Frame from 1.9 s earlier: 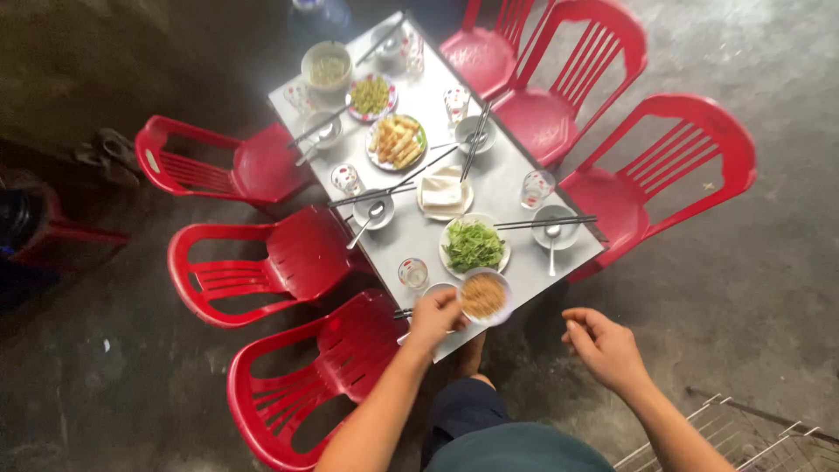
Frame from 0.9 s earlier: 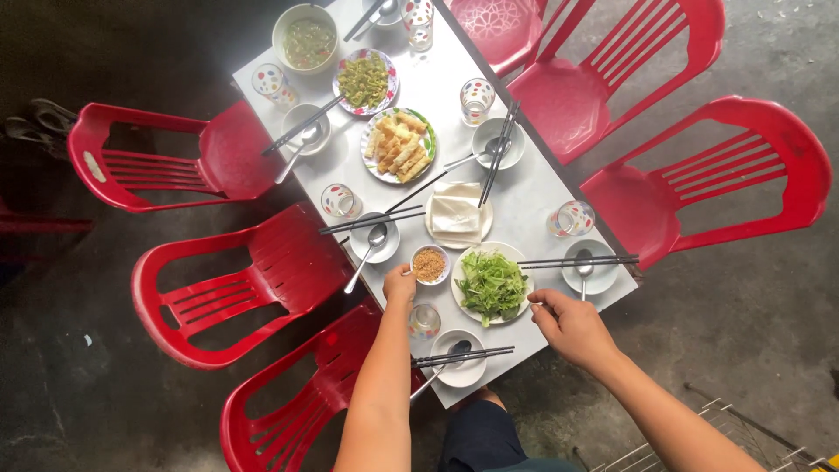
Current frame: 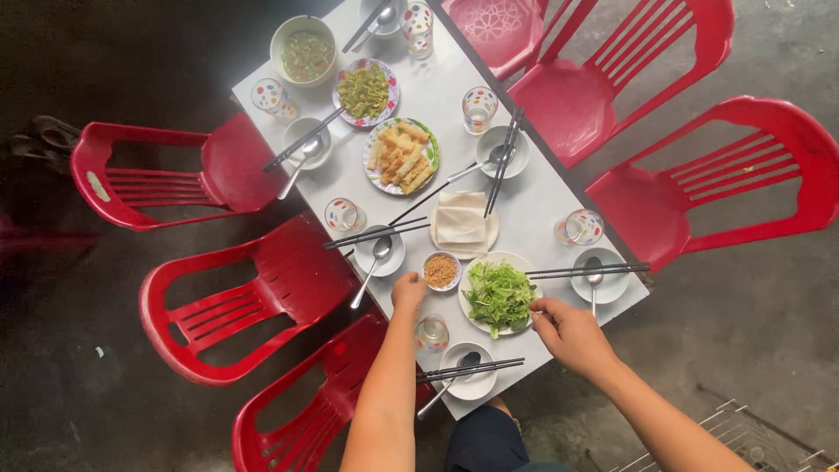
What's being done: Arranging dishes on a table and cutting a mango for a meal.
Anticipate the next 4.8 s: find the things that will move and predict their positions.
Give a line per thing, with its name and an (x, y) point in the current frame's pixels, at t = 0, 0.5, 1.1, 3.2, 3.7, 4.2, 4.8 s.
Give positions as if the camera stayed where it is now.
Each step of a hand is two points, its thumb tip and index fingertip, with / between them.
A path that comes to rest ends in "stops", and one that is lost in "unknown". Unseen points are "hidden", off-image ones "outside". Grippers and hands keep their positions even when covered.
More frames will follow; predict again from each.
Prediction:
left hand: (427, 278)/(418, 273) (482, 305)/(471, 284) outside unknown
right hand: (536, 320)/(536, 306) (523, 350)/(526, 322) (666, 399)/(618, 372) outside unknown

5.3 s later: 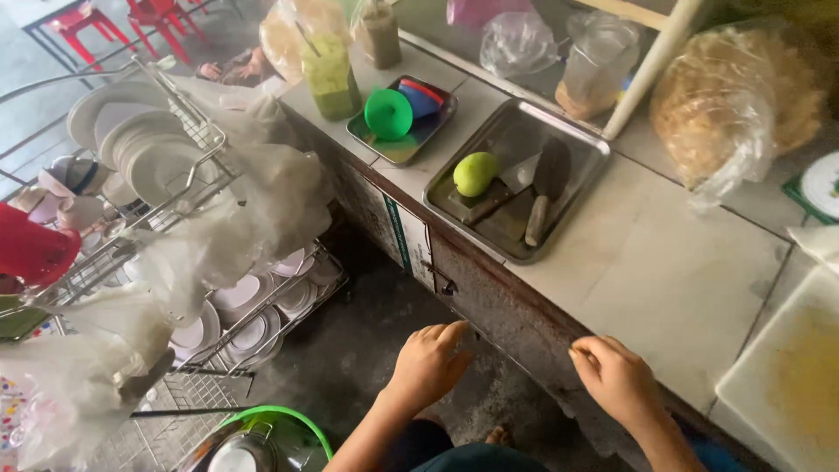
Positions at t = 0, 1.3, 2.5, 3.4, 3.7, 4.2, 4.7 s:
green mango: (475, 173) (464, 187) (466, 189) (463, 185) (465, 190) stops
kitchen knife with wooden handle: (506, 191) (494, 208) (512, 208) (506, 186) (484, 198) (473, 201) (471, 206)
left hand: (467, 356)/(462, 330) (468, 190)/(453, 165) (467, 196)/(467, 162) (461, 196)/(461, 157) (467, 199)/(455, 161) (468, 198)/(451, 169) (466, 200)/(450, 176)
right hand: (572, 355)/(575, 348) (474, 219)/(498, 216) (498, 218)/(502, 225) (506, 224)/(516, 213) (494, 232)/(501, 216) (484, 238)/(488, 217) (483, 245)/(487, 229)

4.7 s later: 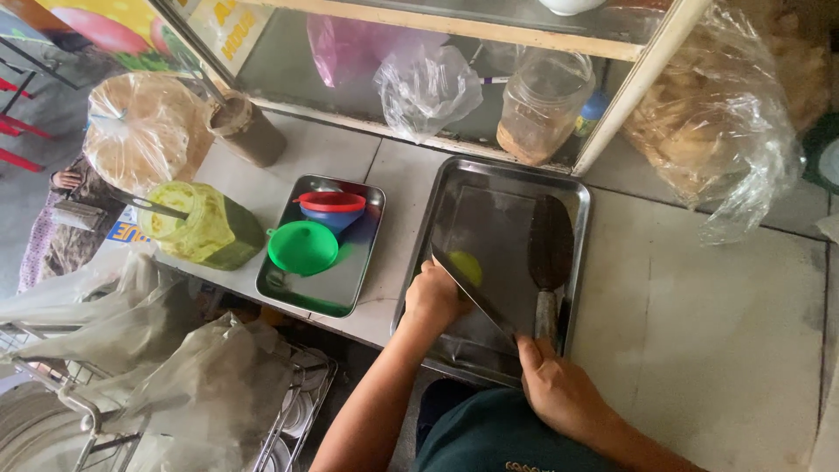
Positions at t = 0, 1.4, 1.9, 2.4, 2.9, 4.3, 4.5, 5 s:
green mango: (460, 273) (459, 269) (456, 271) (445, 274) (441, 279) (431, 271) stops
left hand: (475, 300)/(438, 264) (474, 297)/(442, 274) (466, 312)/(448, 288) (468, 313)/(436, 277) (467, 314)/(432, 275) (465, 313)/(427, 274) (464, 308)/(429, 276) (470, 313)/(436, 282)
right hand: (525, 368)/(520, 336) (534, 377)/(525, 339) (533, 373)/(524, 339) (530, 368)/(525, 340) (528, 369)/(522, 340) (525, 376)/(521, 350) (524, 372)/(521, 348) (522, 348)/(519, 327)

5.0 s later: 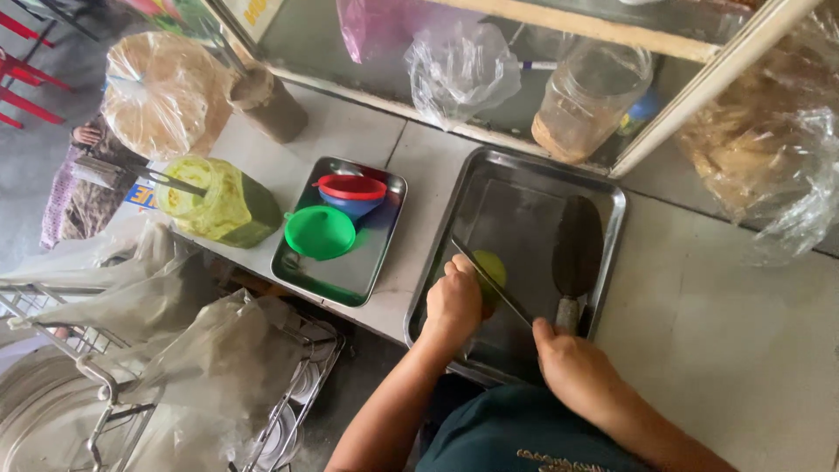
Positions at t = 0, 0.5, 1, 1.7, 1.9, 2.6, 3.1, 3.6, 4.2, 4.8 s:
green mango: (485, 275) (487, 300) (461, 305) (459, 310) (464, 309) (481, 300) stops
kitchen knife with wooden handle: (505, 294) (508, 287) (507, 282) (513, 277) (537, 269) (602, 284) (558, 284) (546, 287) (546, 288) (546, 277)
large mango slice: hidden hidden (519, 257) (519, 257) (519, 257) (532, 229) (526, 217) (514, 224) (516, 233) (522, 280)
left hand: (491, 310)/(459, 276) (502, 330)/(463, 279) (477, 326)/(448, 265) (477, 318)/(445, 274) (477, 311)/(440, 262) (535, 230)/(512, 204) (514, 200)/(505, 189) (494, 196)/(499, 192) (499, 208)/(505, 208) (518, 243)/(526, 238)
right hand: (543, 351)/(541, 329) (541, 335)/(538, 323) (532, 329)/(539, 319) (534, 322)/(543, 317) (553, 324)/(567, 322) (613, 349)/(622, 341) (589, 355)/(592, 314) (583, 356)/(582, 318) (578, 353)/(577, 315) (576, 339)/(576, 307)

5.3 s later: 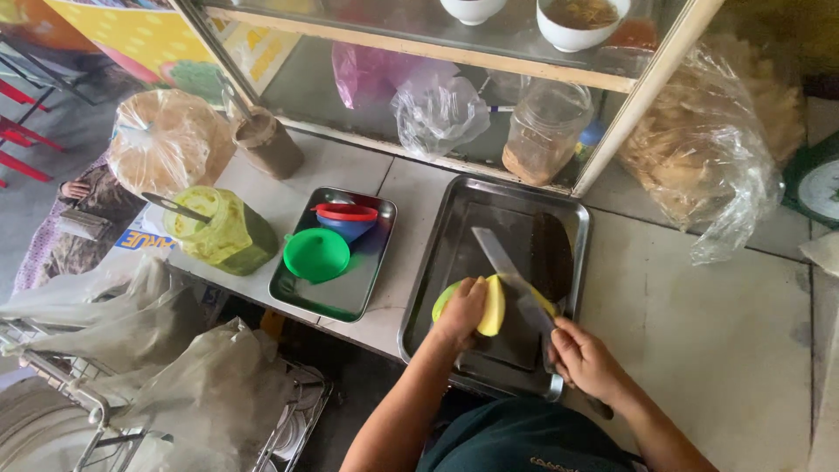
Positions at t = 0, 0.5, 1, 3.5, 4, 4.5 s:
kitchen knife with wooden handle: (524, 295) (541, 272) (552, 243) (552, 243) hidden hidden
large mango slice: (490, 305) (476, 307) (468, 300) hidden hidden hidden
narrow mango wedge: (540, 302) (506, 304) (497, 311) hidden hidden hidden
left hand: (481, 280)/(486, 282) (472, 278)/(483, 280) (460, 275)/(464, 269) unknown
right hand: (556, 335)/(545, 325) (554, 314)/(555, 285) (505, 317)/(502, 295) outside outside outside

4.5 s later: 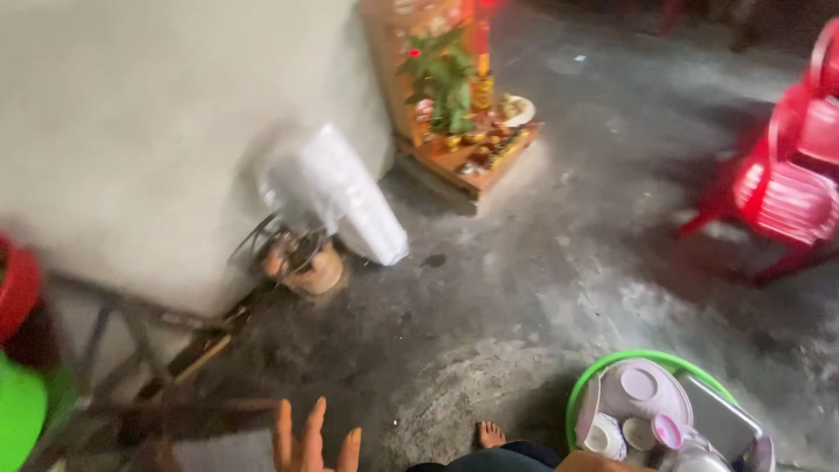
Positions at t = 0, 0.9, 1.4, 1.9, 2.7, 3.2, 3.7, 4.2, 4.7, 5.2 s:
left hand: (352, 436)/(319, 410) (378, 251)/(387, 227) (486, 269)/(500, 257) (486, 153)/(490, 139) (638, 43)/(647, 27) (585, 60)/(590, 46) unknown

